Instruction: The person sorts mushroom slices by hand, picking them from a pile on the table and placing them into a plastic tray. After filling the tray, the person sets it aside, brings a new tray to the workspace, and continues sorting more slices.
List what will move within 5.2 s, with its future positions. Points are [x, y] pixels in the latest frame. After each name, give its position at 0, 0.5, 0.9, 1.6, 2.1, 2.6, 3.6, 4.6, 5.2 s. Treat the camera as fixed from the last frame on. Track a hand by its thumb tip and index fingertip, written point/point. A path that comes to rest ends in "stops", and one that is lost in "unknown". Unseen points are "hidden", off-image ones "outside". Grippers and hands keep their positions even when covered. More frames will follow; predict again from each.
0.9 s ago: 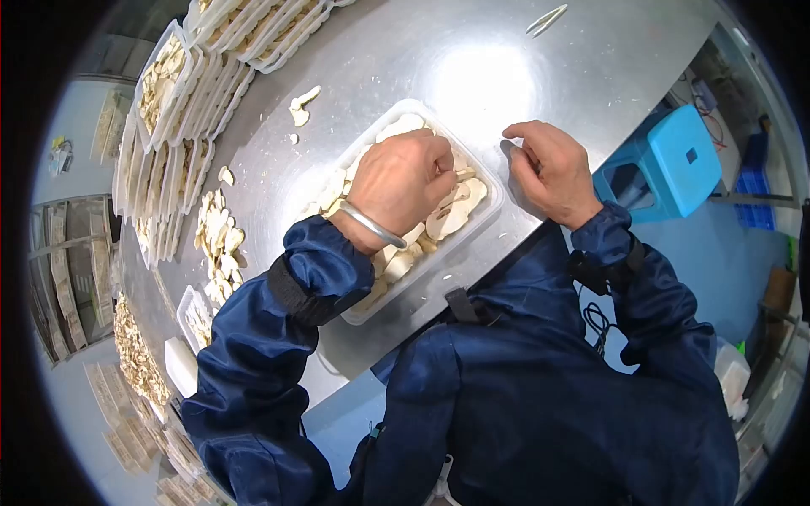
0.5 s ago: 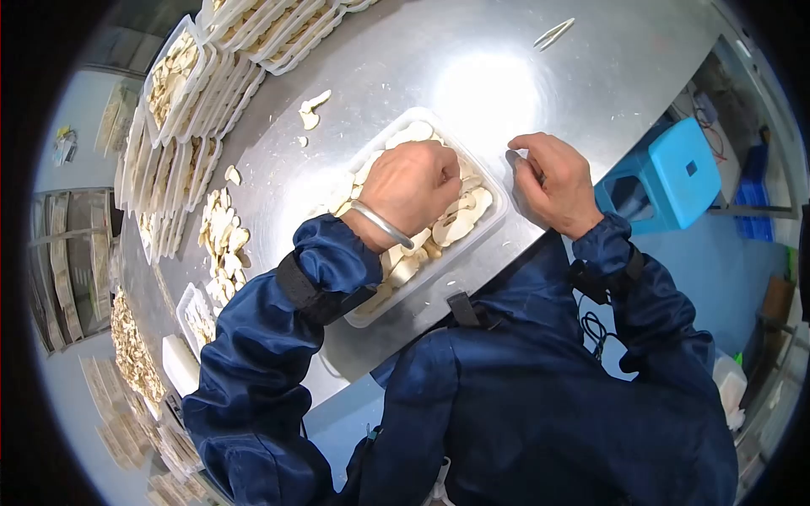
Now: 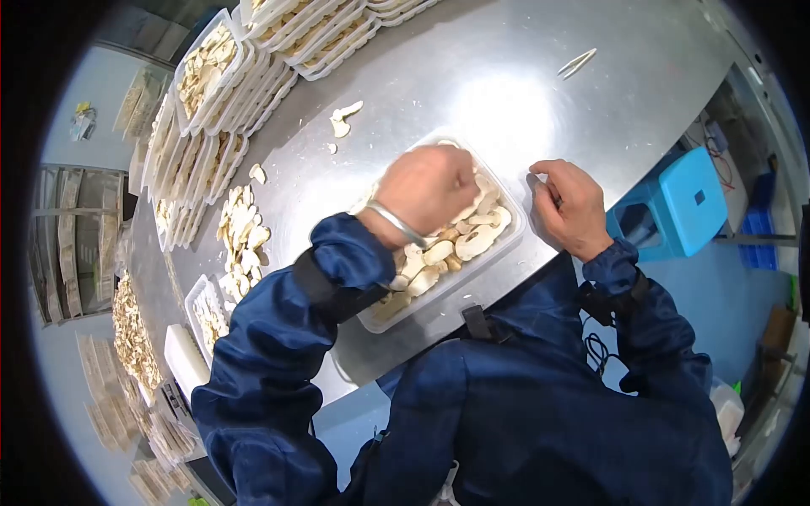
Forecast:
long narrow mushroom slice: [349, 110] [353, 111] [340, 111] [462, 180] [466, 173] stops
short wide-capped mushroom slice: [339, 128] [339, 128] [339, 128] [339, 128] [339, 128] [339, 128] [339, 128] [359, 154] [354, 166]
left hand: [462, 183]/[453, 179] [345, 118]/[342, 109] [334, 113]/[335, 110] [452, 160]/[459, 161] [435, 136]/[446, 129] [342, 114]/[350, 105] [300, 158]/[302, 151] [345, 160]/[350, 153] [341, 174]/[342, 166]

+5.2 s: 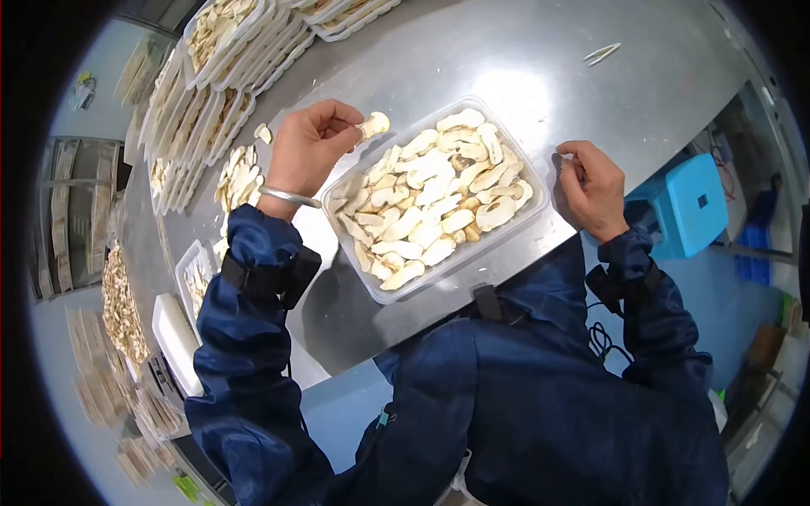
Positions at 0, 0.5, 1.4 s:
short wide-capped mushroom slice: [373, 125] [294, 129] [280, 192]
left hand: [359, 132]/[361, 125] [282, 141]/[286, 130] [270, 207]/[271, 191]

